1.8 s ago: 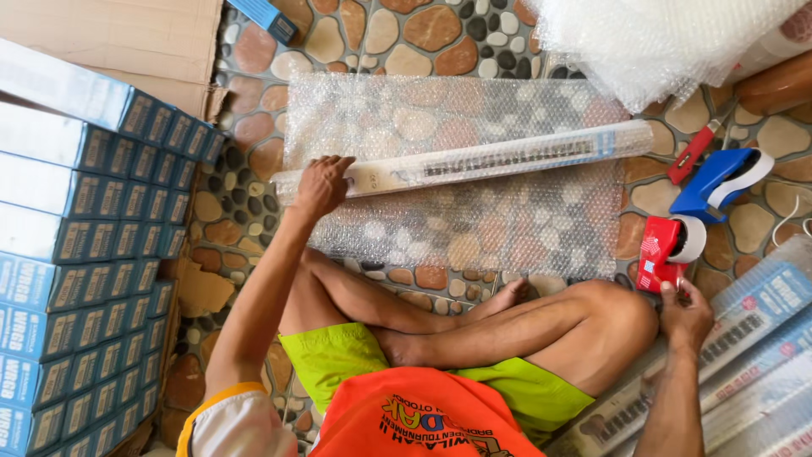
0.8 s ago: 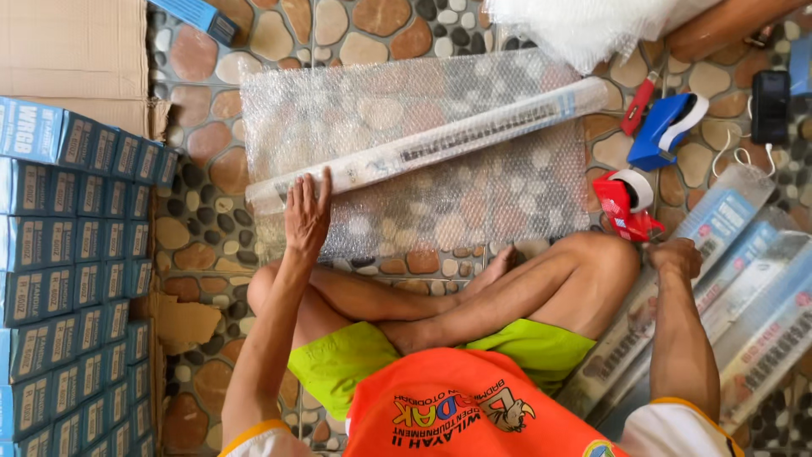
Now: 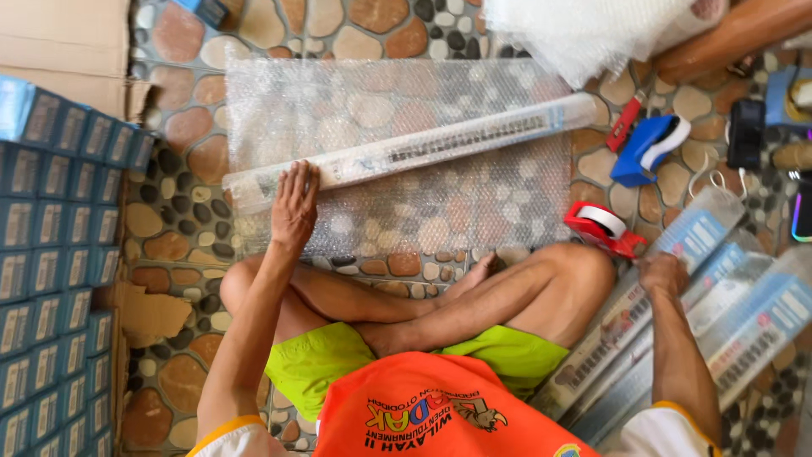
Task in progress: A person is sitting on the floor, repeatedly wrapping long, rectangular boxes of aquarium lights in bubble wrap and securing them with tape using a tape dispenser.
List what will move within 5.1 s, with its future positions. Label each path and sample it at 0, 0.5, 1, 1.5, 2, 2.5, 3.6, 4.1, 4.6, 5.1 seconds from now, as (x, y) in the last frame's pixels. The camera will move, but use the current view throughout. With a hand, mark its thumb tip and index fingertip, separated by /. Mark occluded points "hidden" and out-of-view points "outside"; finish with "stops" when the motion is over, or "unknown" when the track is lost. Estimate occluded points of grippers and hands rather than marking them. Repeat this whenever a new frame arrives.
bubble-wrapped aquarium light box: (412, 150) (416, 154) (426, 148) (419, 146) (383, 153) (420, 133) (412, 140) (406, 146) (419, 149) (420, 152)
red tape dispenser: (604, 230) (602, 238) (606, 229) (606, 229) (606, 229) (606, 229) (606, 229) (606, 229) (589, 164) (593, 162)
left hand: (304, 195)/(319, 167) (304, 199)/(321, 168) (312, 197)/(323, 170) (310, 189)/(323, 169) (482, 185)/(495, 121) (535, 134)/(544, 108) (542, 136)/(549, 128) (541, 147)/(541, 139) (557, 162)/(553, 154) (558, 173)/(557, 166)
right hand: (634, 261)/(649, 270) (632, 268)/(642, 273) (429, 188)/(437, 186) (389, 180)/(402, 172) (531, 137)/(531, 144) (557, 142)/(545, 156) (521, 147)/(539, 139) (626, 266)/(649, 224) (591, 196)/(605, 195) (618, 206)/(613, 202)

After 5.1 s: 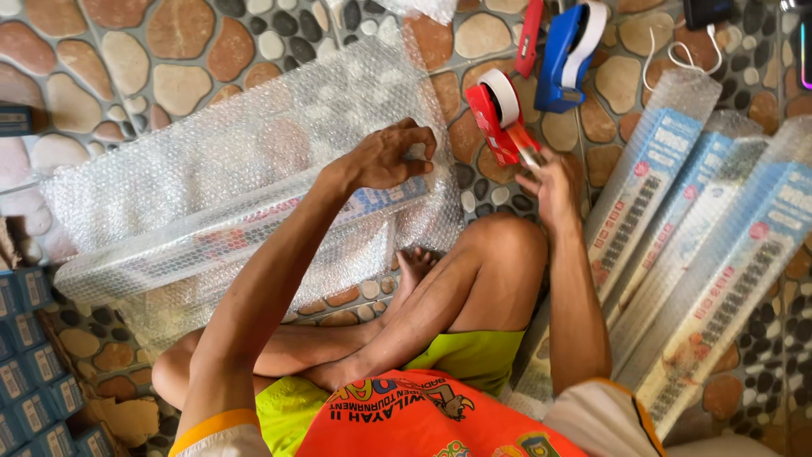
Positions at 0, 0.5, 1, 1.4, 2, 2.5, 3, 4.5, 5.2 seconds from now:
bubble-wrapped aquarium light box: (247, 228) (256, 232) (261, 221) (267, 235) (164, 278) (168, 280) (159, 289) (213, 248) (158, 278)
red tape dispenser: (501, 117) (494, 117) (494, 117) (494, 117) (494, 117) (494, 117) (494, 117) (494, 128) (486, 136)
left hand: (432, 175)/(430, 166) (441, 176)/(437, 170) (437, 157)/(420, 97) (140, 295)/(133, 324) (70, 297)/(84, 289) (74, 295)/(84, 285) (83, 295)/(76, 283) (2, 324)/(23, 311) outside/(13, 322)
right hand: (539, 167)/(538, 158) (464, 142)/(460, 165) (438, 143)/(441, 126) (330, 179)/(324, 163) (72, 287)/(88, 273) (39, 300)/(34, 253) (21, 317)/(42, 304) (535, 157)/(533, 148) (548, 180)/(583, 179)

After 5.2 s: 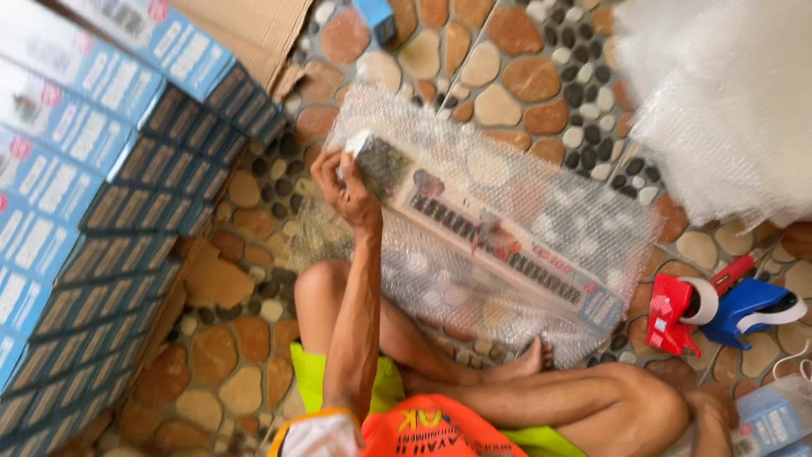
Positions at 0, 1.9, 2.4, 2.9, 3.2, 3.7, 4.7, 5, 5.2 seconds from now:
bubble-wrapped aquarium light box: (488, 232) (660, 313) outside hidden hidden hidden outside stops
blue aquarium light box: (373, 15) (373, 15) (373, 15) (373, 15) (373, 15) outside (487, 208) (493, 210) (499, 216)
left hand: (345, 166)/(356, 164) (578, 206)/(568, 171) (501, 270)/(475, 224) (480, 249)/(464, 206) (445, 218)/(426, 172) (426, 189)/(413, 166) (367, 136)/(351, 144) (355, 145)/(349, 150) (325, 196)/(304, 185)
right hand: (682, 381)/(704, 402) outside/(705, 443) outside unknown

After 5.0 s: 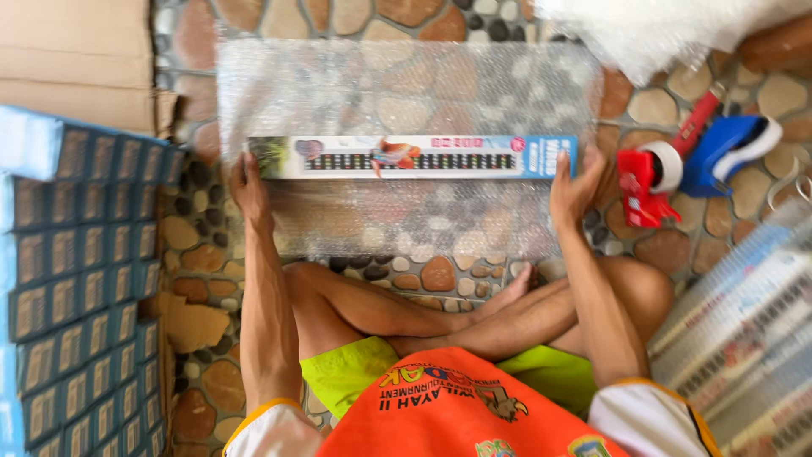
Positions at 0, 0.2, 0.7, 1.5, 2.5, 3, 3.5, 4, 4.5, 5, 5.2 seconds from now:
blue aquarium light box: (410, 157) (417, 162) (417, 162) (417, 162) (406, 147) (404, 145) (392, 164) (410, 155) (412, 105) (410, 107) (420, 134)
bubble wrap sheet: (409, 152) (409, 152) (414, 136) (400, 146) (407, 113) (416, 113) (401, 137) (398, 139) (396, 116) (398, 117) (402, 137)
left hand: (251, 149)/(254, 155) (255, 210)/(232, 208) (238, 225)/(229, 228) (501, 278)/(493, 256) (337, 153)/(330, 134) (242, 113)/(222, 100) (401, 206)/(383, 151) (405, 167)/(375, 151) (451, 111)/(420, 92) (455, 113)/(427, 82) (449, 150)/(433, 126)
right hand: (552, 159)/(579, 153) (487, 265)/(492, 242) (510, 236)/(509, 238) (496, 226)/(495, 227) (509, 184)/(513, 144) (507, 186)/(520, 134) (516, 207)/(524, 150) (513, 171)/(526, 147) (517, 104)/(519, 90) (524, 145)/(527, 111) (526, 171)/(533, 138)

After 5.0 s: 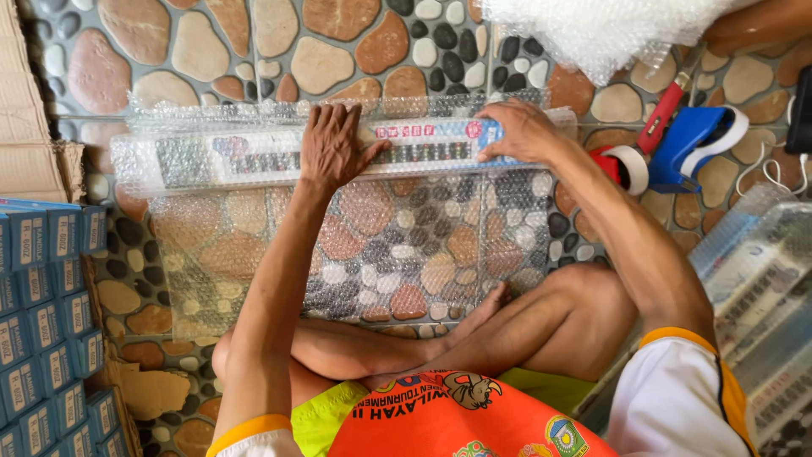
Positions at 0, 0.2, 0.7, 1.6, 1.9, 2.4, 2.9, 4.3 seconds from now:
red tape dispenser: (618, 169) (618, 169) (625, 194) (655, 213) (655, 213) (622, 195) (614, 194) (614, 194)
blue aquarium light box: (345, 152) (357, 181) (366, 208) (372, 206) (368, 187) (384, 183) stops
bubble wrap sheet: (343, 142) (355, 171) (370, 212) (375, 209) (370, 190) (386, 185) stops
left hand: (398, 148)/(364, 114) (398, 188)/(376, 165) (415, 207)/(385, 202) (415, 209)/(393, 194) (415, 193)/(394, 175) (430, 185)/(407, 170) (410, 173)/(411, 159) (228, 245)/(238, 231)
right hand: (479, 169)/(478, 129) (484, 196)/(487, 163) (620, 235)/(645, 214) (555, 141)/(557, 153) (595, 186)/(606, 183) (642, 226)/(647, 218) (642, 258)/(653, 258) (646, 241)/(641, 249)

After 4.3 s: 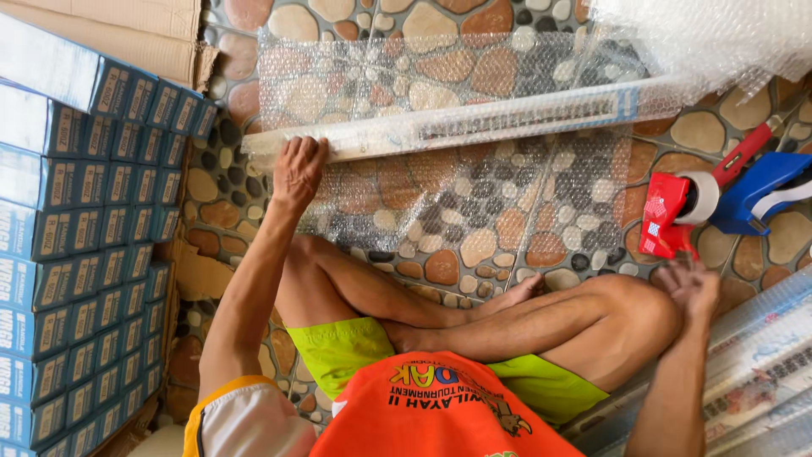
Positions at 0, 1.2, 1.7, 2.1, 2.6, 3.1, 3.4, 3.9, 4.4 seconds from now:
blue aquarium light box: (463, 127) (433, 124) (452, 126) (640, 168) (751, 403) (733, 382) stops
bubble wrap sheet: (463, 127) (433, 124) (452, 126) (640, 168) (751, 403) (733, 382) stops
blue aquarium light box: (53, 63) (53, 63) (53, 63) (53, 63) (53, 63) (53, 63) (53, 63) (32, 60) (152, 117)
left hand: (312, 151)/(325, 138) (301, 146)/(287, 138) (279, 125)/(255, 125) (573, 283)/(576, 262) outside/(722, 417) (428, 201)/(391, 171) (345, 169)/(307, 141) (131, 56)/(31, 50) (313, 186)/(234, 182)
right hand: (699, 258)/(692, 266) (502, 139)/(516, 103) (528, 159)/(559, 107) (703, 406)/(737, 386) outside (540, 233)/(561, 208) (494, 230)/(526, 202) (469, 208)/(485, 195) (281, 208)/(274, 152)

